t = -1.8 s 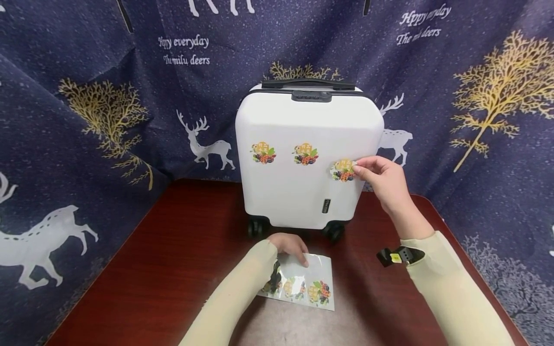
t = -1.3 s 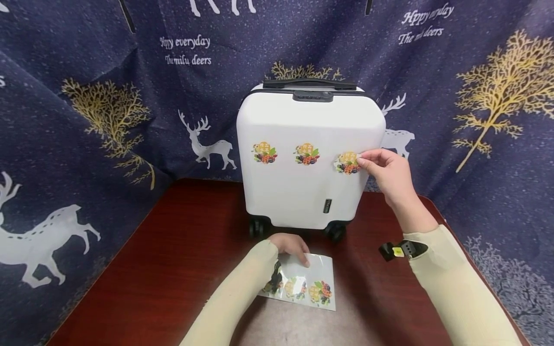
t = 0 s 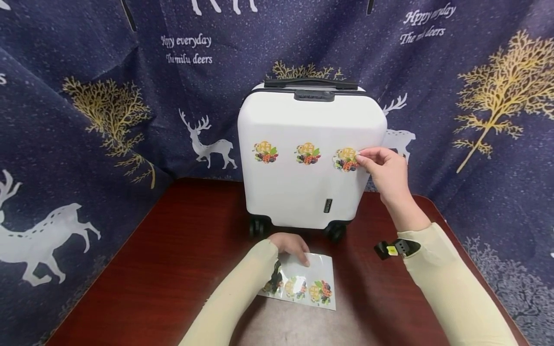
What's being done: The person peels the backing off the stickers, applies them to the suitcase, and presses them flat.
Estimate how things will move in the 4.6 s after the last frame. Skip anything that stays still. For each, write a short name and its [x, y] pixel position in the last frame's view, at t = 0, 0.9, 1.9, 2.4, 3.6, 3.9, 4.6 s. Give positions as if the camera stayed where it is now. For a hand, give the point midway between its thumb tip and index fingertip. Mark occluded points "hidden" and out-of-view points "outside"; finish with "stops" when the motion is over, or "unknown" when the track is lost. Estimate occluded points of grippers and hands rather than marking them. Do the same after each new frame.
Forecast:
right hand: [358, 155] [357, 152] [358, 151] [359, 152] [360, 156] [360, 157] [361, 170]

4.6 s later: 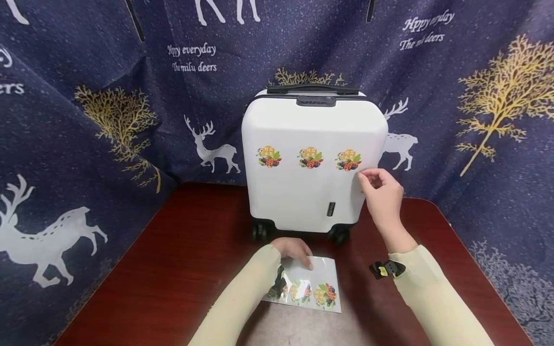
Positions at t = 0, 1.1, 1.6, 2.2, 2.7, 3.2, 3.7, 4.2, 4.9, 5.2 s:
glossy white sticker sheet: [303, 282] [303, 282] [303, 282] [303, 282] [304, 281] [306, 279] [309, 276] [316, 282] [298, 304] [308, 296]
fruit sticker: [325, 295] [326, 295] [325, 294] [326, 295] [326, 292] [330, 286] [333, 281] [340, 267] [311, 276] [303, 263]
left hand: [311, 269] [312, 269] [312, 269] [312, 269] [312, 268] [313, 265] [313, 262] [312, 260] [311, 268] [299, 257]
right hand: [362, 173] [358, 204] [354, 216] [347, 236] [346, 253] [343, 276] [342, 291] [347, 269] [316, 274] [320, 287]

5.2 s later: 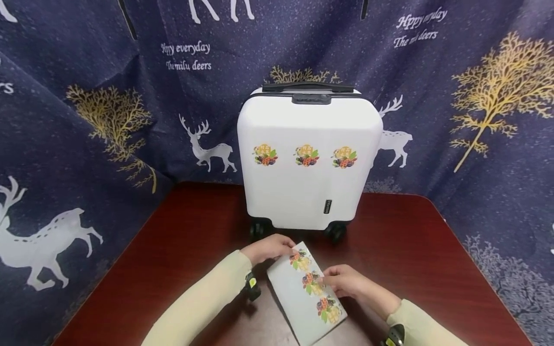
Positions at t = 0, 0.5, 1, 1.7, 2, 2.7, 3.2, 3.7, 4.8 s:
glossy white sticker sheet: [306, 293] [301, 282] [302, 276] [290, 278] [288, 278] [290, 281] [289, 282] [288, 282] [289, 277]
fruit sticker: [300, 260] [287, 254] [281, 258] [269, 262] stops
left hand: [296, 254] [280, 250] [271, 259] [262, 262] [262, 262] [264, 262] [262, 261] [262, 262] [260, 258]
right hand: [317, 284] [328, 284] [325, 266] [316, 266] [316, 267] [312, 254] [281, 260] [266, 258] [266, 257]

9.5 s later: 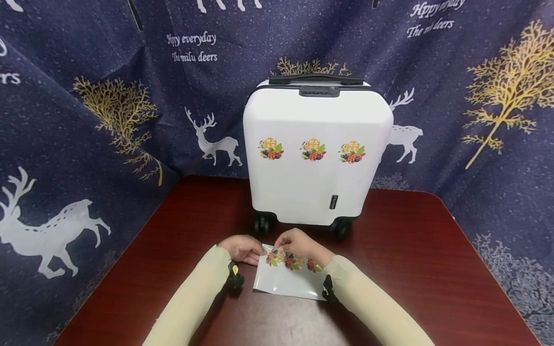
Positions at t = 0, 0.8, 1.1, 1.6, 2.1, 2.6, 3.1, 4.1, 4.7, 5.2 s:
fruit sticker: [276, 258] [277, 258] [277, 257] [277, 257] [280, 257] [280, 254] [278, 251] [273, 236] [270, 220] [269, 207]
right hand: [278, 251] [278, 251] [278, 251] [279, 251] [282, 250] [281, 247] [279, 244] [275, 229] [276, 214] [275, 202]

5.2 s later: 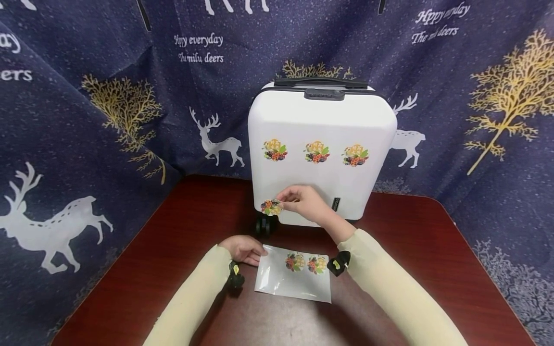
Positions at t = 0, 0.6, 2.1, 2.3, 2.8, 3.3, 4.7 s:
fruit sticker: [272, 208] [274, 193] [277, 182] stops
right hand: [277, 203] [279, 190] [280, 180] [281, 179] [281, 179] [283, 180] [296, 198]

